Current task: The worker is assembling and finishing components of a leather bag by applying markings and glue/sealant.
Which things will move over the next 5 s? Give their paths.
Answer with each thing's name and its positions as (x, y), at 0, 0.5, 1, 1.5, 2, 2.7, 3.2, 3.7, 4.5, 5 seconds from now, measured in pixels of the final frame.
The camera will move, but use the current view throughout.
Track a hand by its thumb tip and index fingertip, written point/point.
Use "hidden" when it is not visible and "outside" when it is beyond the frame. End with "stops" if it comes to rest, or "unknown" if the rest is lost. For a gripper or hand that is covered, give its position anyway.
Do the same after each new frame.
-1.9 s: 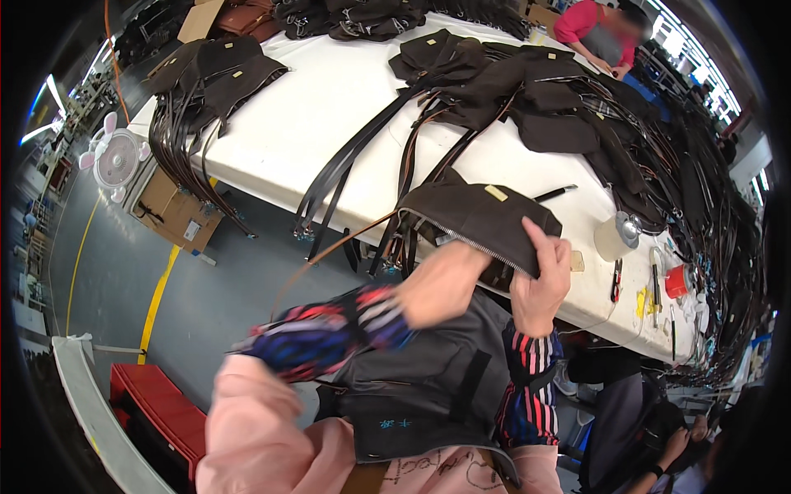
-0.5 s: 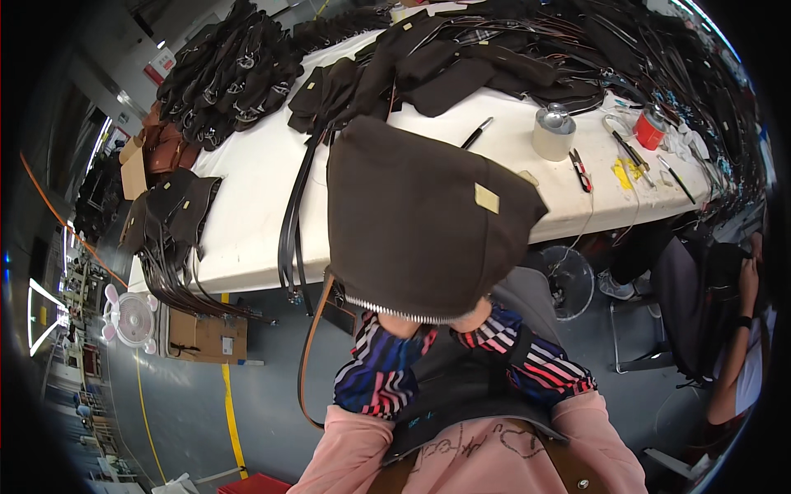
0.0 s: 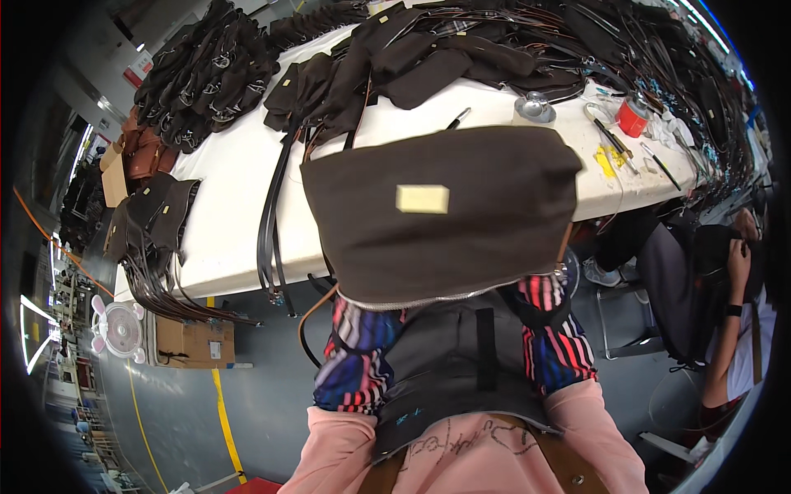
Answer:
dark brown zippered shoulder bag: (440, 216) (423, 174) (417, 180) (412, 175) (414, 181) stops
dark brown bag with plaid lining: hidden hidden hidden (621, 264) (621, 264) (618, 241) (557, 293) (544, 283) (513, 295) (513, 297)
left hand: (414, 223)/(404, 203) (409, 195)/(400, 183) (443, 213)/(433, 200) (428, 233)/(422, 201) (465, 287)/(472, 259) (484, 306)/(491, 284) (548, 299)/(564, 272) (517, 302)/(528, 287) (489, 343)/(499, 333) (494, 342)/(483, 350)
right hand: (537, 370)/(534, 355) (504, 267)/(498, 250) (506, 174)/(504, 171) (518, 286)/(519, 278) (592, 288)/(596, 276) (602, 244)/(585, 237) (541, 359)/(564, 365) (534, 343)/(551, 341) (507, 349)/(514, 348) (513, 350)/(519, 349)

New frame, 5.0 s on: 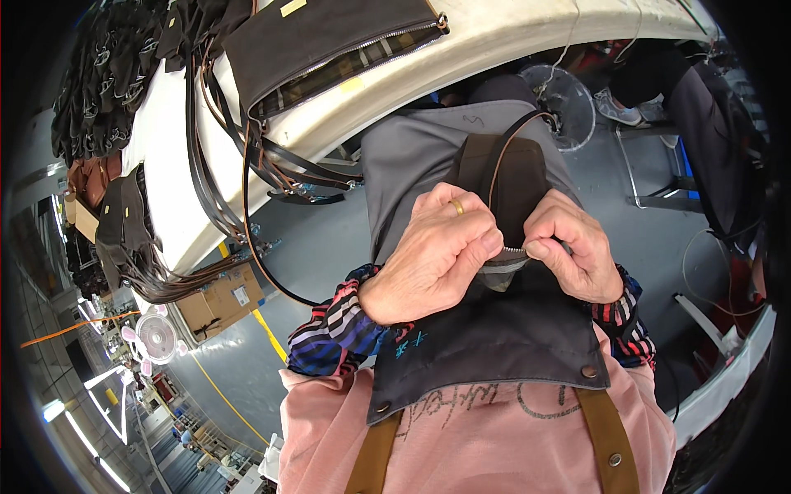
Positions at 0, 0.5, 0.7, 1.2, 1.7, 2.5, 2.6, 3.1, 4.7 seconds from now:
dark brown bag with plaid lining: (501, 191) (515, 195) (517, 197) (512, 198) (509, 186) (526, 189) (526, 190) (537, 188) (392, 15)
left hand: (495, 240)/(483, 251) (510, 243)/(496, 251) (511, 247)/(512, 248) (513, 285)/(524, 252) (503, 267)/(515, 248) (500, 268)/(514, 258) (499, 267)/(513, 258) (509, 268)/(518, 258) (420, 55)/(409, 37)
right hand: (526, 245)/(535, 243) (536, 244)/(544, 245) (537, 251)/(546, 249) (545, 246)/(554, 248) (549, 242)/(558, 245) (531, 279)/(544, 261) (532, 279)/(545, 261) (537, 272)/(551, 257) (445, 38)/(443, 19)

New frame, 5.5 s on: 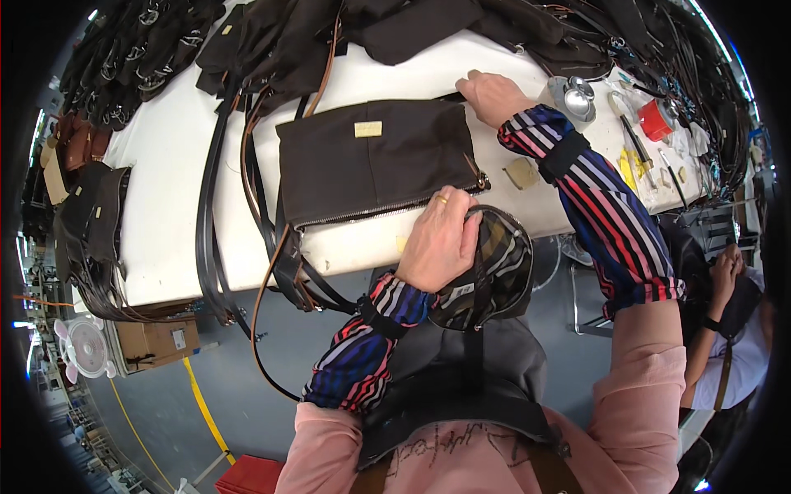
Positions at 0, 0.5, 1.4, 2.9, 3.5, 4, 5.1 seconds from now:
dark brown bag with plaid lining: (488, 269) (495, 276) (489, 283) (489, 291) stops
black-handled brush: (455, 95) (565, 228) (535, 269) (509, 100) stops
yellowish square rubber block: (522, 172) (522, 172) (522, 172) (516, 240) (509, 246) stops
left hand: (474, 217)/(469, 207) (477, 227)/(473, 219) (475, 233)/(474, 225) (490, 236)/(484, 232) (489, 240)/(486, 232) stops
right hand: (477, 99)/(467, 90) (534, 218)/(533, 209) (508, 250)/(511, 241) (519, 237)/(525, 232) (513, 247)/(522, 239) (516, 245)/(520, 242) (509, 250)/(515, 244)

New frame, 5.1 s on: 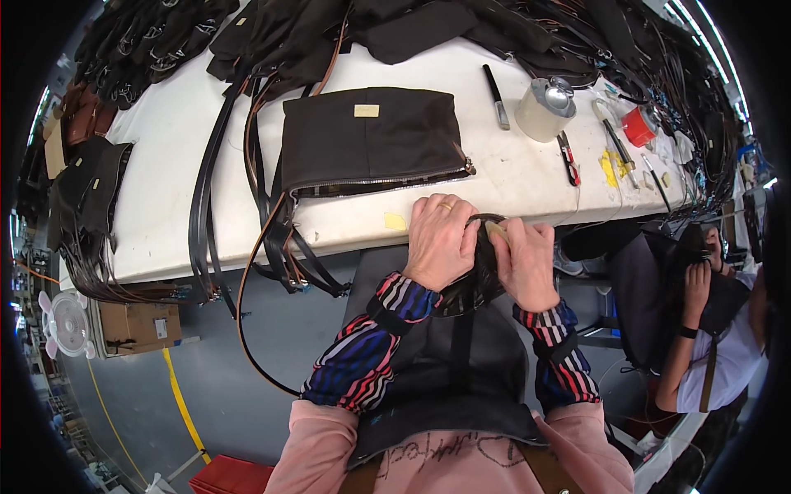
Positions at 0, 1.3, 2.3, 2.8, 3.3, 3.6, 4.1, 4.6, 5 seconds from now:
yellowish square rubber block: (496, 231) (502, 203) (500, 239) (514, 208) (496, 218) (513, 219) (492, 208) (498, 228) (503, 222)
right hand: (495, 231)/(500, 225) (496, 212)/(502, 210) (501, 239)/(502, 234) (509, 220)/(514, 218) (494, 226)/(502, 225) (503, 225)/(511, 224) (489, 217)/(496, 215) (496, 233)/(504, 234) (500, 227)/(510, 232)

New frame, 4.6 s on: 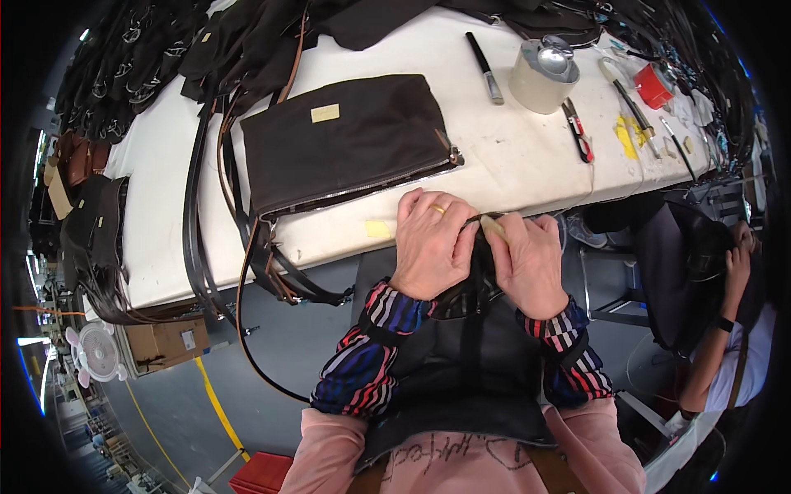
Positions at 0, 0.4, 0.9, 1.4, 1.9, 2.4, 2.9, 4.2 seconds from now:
dark brown bag with plaid lining: (476, 278) (480, 275) (484, 274) (481, 272) (475, 279) (481, 278) (465, 279) (476, 327)
yellowish square rubber block: (492, 227) (497, 221) (519, 235) (516, 222) (488, 204) (502, 215) (495, 229) (506, 133)
left hand: (467, 226)/(468, 217) (472, 227)/(472, 217) (473, 226)/(473, 219) (471, 224)/(470, 218) (470, 223)/(469, 216) (473, 224)/(472, 215) (455, 222)/(454, 215) (461, 272)/(464, 266)
right hand: (493, 231)/(501, 232) (496, 225)/(508, 229) (521, 233)/(530, 235) (512, 223)/(523, 228) (485, 209)/(497, 213) (501, 219)/(514, 222) (495, 236)/(505, 236) (492, 284)/(498, 270)

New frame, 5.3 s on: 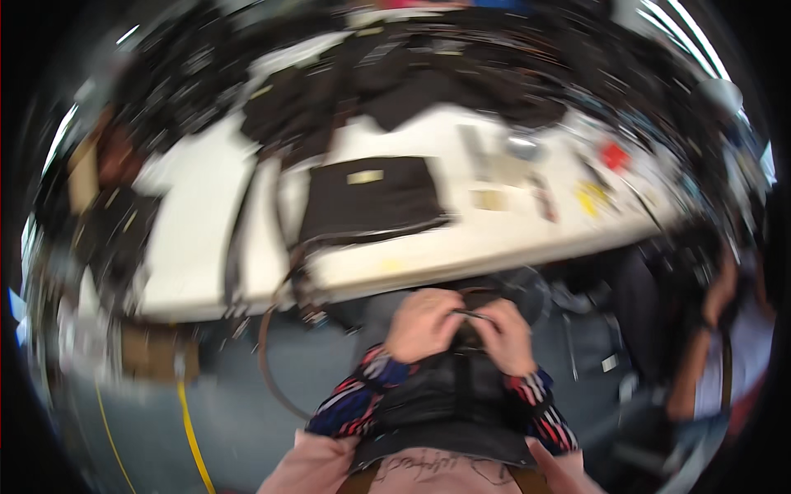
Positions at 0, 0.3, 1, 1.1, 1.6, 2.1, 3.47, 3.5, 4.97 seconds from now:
dark brown bag with plaid lining: (470, 319) (471, 335) (485, 339) (488, 341) (490, 366) (479, 375) (480, 339) (482, 339) (497, 351)
left hand: (459, 317)/(458, 307) (466, 321)/(460, 312) (482, 330)/(474, 316) (484, 330)/(474, 317) (478, 365)/(466, 351) (469, 364)/(465, 346) (471, 327)/(461, 316) (471, 326)/(461, 315) (484, 340)/(481, 326)
right hand: (476, 320)/(481, 317) (485, 320)/(487, 320) (504, 315)/(512, 324) (508, 314)/(516, 323) (505, 345)/(507, 351) (494, 353)/(497, 351) (487, 315)/(488, 308) (488, 315)/(489, 307) (506, 330)/(509, 328)

